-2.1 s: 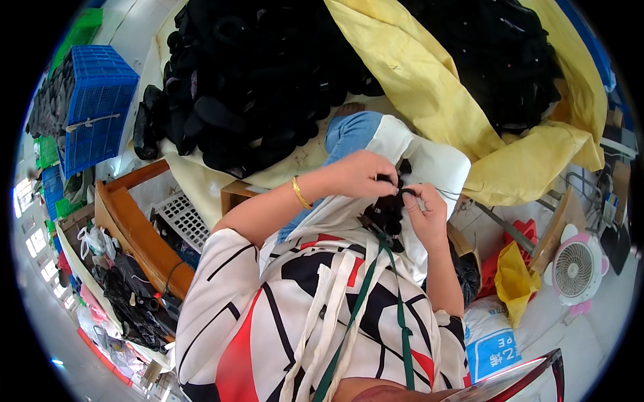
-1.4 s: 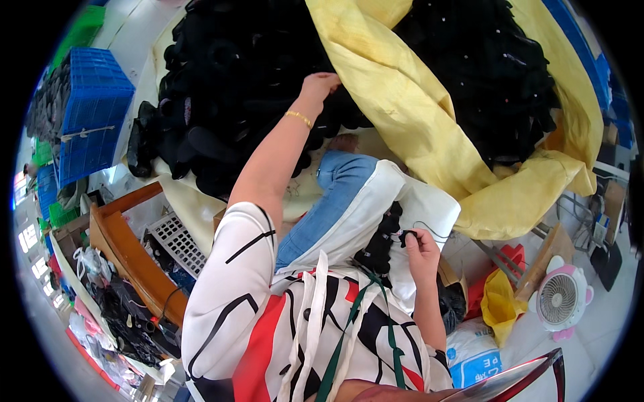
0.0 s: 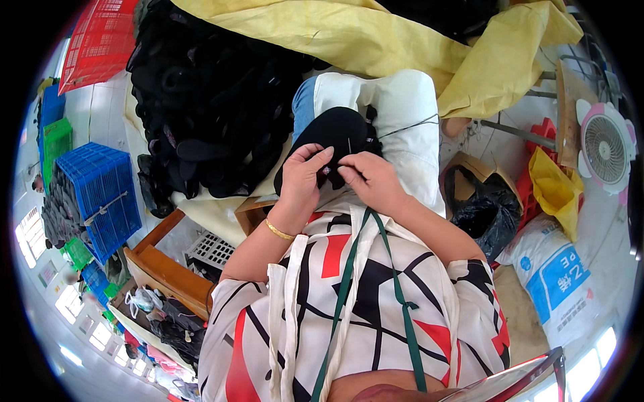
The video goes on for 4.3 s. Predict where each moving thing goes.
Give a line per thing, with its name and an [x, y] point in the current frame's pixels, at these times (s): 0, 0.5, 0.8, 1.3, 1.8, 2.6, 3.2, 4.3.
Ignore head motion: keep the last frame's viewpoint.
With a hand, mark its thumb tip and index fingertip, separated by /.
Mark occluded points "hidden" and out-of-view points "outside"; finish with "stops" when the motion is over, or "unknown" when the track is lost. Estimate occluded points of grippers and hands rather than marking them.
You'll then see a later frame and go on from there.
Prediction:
black cloth shoe: [324, 136] [328, 130] [326, 132] [326, 132] [322, 130] [319, 137] [366, 135] [373, 148]
sewing needle with black thread: [349, 147] [344, 143] [341, 144] [342, 146] [338, 141] [354, 137] [522, 158] [397, 159]
left hand: [329, 148]/[323, 146] [330, 136]/[325, 142] [329, 139]/[325, 143] [329, 139]/[327, 143] [326, 135]/[325, 141] [338, 150]/[330, 153] [378, 158]/[370, 149] [388, 151]/[386, 142]
right hand: [345, 170]/[345, 162] [349, 154]/[349, 153] [351, 155]/[349, 154] [347, 151]/[347, 149] [343, 145]/[344, 140] [360, 122]/[360, 129] [536, 160]/[539, 158] [400, 164]/[410, 161]

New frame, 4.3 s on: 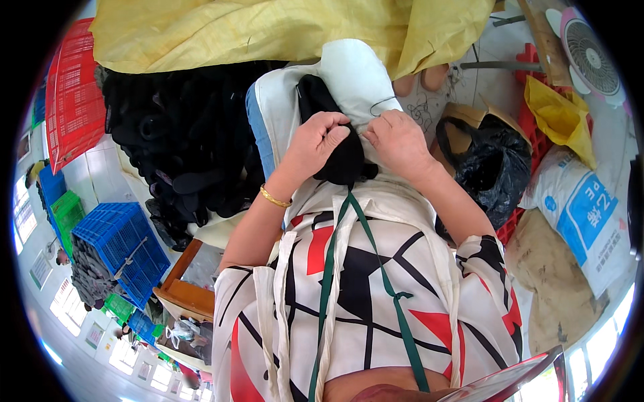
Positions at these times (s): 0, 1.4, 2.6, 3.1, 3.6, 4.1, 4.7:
black fabric flower with rhinestone: hidden [327, 148] [338, 149] [336, 150] [345, 162] [342, 163] [339, 165]
sewing needle with black thread: [362, 134] [334, 149] [342, 149] [339, 144] [342, 149] [616, 112] [340, 152]
left hand: [345, 129]/[345, 120] [313, 145]/[325, 146] [335, 152]/[336, 151] [334, 155]/[332, 147] [342, 169]/[340, 159] [339, 172]/[338, 163] [336, 173]/[334, 164]
right hand: [368, 138]/[376, 131] [343, 154]/[338, 149] [343, 149]/[346, 145] [346, 147]/[343, 130] [358, 122]/[351, 130] unknown

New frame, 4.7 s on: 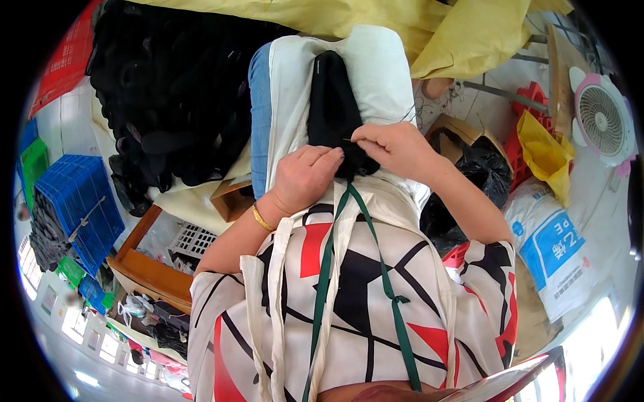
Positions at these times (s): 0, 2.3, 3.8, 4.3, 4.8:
sewing needle with black thread: [348, 140] [369, 82] [338, 146] [337, 146] [333, 140]
right hand: [363, 145]/[358, 140] [384, 81]/[377, 77] [345, 153]/[351, 147] [344, 147]/[351, 143] [338, 138]/[343, 135]

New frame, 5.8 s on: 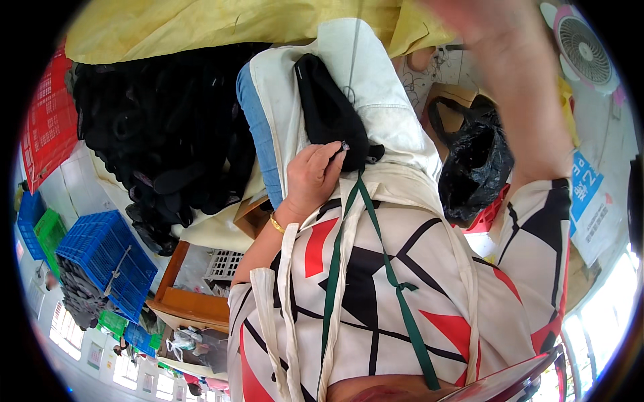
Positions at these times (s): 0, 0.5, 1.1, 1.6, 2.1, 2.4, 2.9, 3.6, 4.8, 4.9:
black cloth shoe: [331, 111] [332, 109] [322, 108] [320, 116] [325, 113] [281, 101] [277, 130] [286, 132] [291, 128] [292, 130]
black fabric flower with rhinestone: [345, 147] [346, 146] [343, 145] [341, 140] [342, 133] [302, 129] [254, 113] [268, 118] [265, 112] [265, 112]
sewing needle with black thread: hidden hidden [329, 118] [310, 82] [323, 82] [350, 49] [391, 60] [265, 89] [279, 89] [286, 94]
left hand: [342, 155]/[340, 146] [342, 153]/[339, 146] [338, 152]/[336, 145] [340, 150]/[338, 143] [345, 163]/[328, 156] [284, 148]/[269, 142] [239, 96]/[239, 85] [267, 127]/[257, 122] [257, 106]/[259, 120] [258, 108]/[257, 119]

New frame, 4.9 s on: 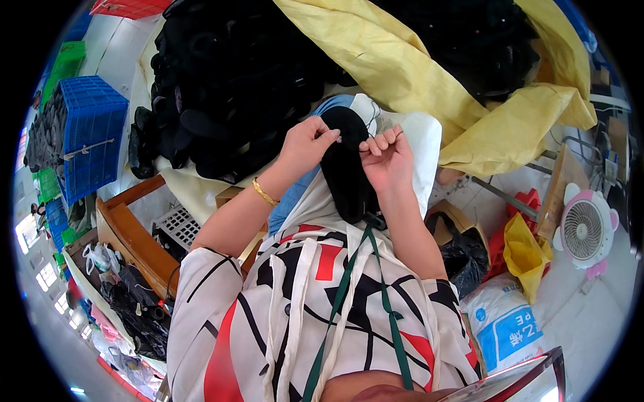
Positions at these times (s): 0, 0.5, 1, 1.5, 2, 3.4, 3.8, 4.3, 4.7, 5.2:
black cloth shoe: [346, 166] [346, 164] [349, 166] [336, 171] [335, 173] [333, 175] [340, 180] [345, 168] stops
black fabric flower with rhinestone: [338, 139] [335, 139] [331, 143] [326, 146] [325, 148] [326, 144] [325, 145] [325, 146] hidden hidden
sewing needle with black thread: [365, 141] [383, 167] [397, 179] [335, 145] [333, 145] [334, 138] [329, 127] [464, 149] [502, 162] [372, 105]
left hand: [337, 132]/[327, 139] [330, 133]/[331, 129] [347, 139]/[329, 132] [326, 134]/[323, 138] [326, 135]/[322, 141] [326, 132]/[325, 140] [329, 133]/[327, 137] [330, 131]/[325, 139] [329, 130]/[323, 127] [336, 149]/[334, 130]
right hand: [399, 125]/[393, 143] [404, 165]/[397, 167] [408, 176]/[409, 169] [343, 156]/[343, 155] [341, 155]/[342, 152] [339, 142]/[345, 137] [336, 124]/[337, 123] [472, 149]/[473, 149] [502, 167]/[507, 159] [381, 109]/[381, 111]

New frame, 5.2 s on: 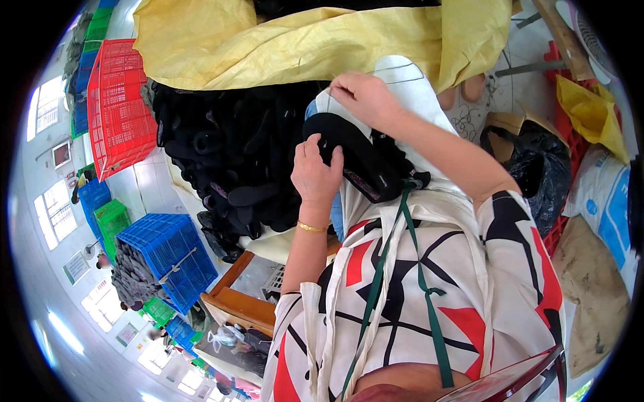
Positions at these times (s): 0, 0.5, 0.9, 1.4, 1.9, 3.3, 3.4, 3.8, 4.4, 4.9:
black cloth shoe: [356, 157] [339, 170] [364, 205] [372, 198] [379, 188] [379, 187] [380, 187] [381, 186] [383, 184] [383, 195]
sewing needle with black thread: [328, 94] [331, 98] [369, 161] [379, 154] [391, 148] [486, 92] [526, 94] [557, 106] [560, 96] [403, 167]
left hand: [334, 149]/[320, 136] [322, 146]/[321, 128] [366, 165]/[369, 154] [380, 159]/[376, 167] [377, 169]/[371, 171] [368, 163]/[369, 169] [368, 162]/[369, 169] [380, 161]/[365, 166] [379, 155]/[372, 143] [392, 163]/[388, 176]
right hand: [336, 92]/[339, 92] [330, 96]/[340, 114] [371, 160]/[370, 174] [388, 151]/[383, 148] [405, 147]/[402, 143] [495, 87]/[497, 90] [537, 91]/[537, 94] [567, 101]/[563, 103] [560, 100]/[562, 93] [409, 169]/[409, 164]

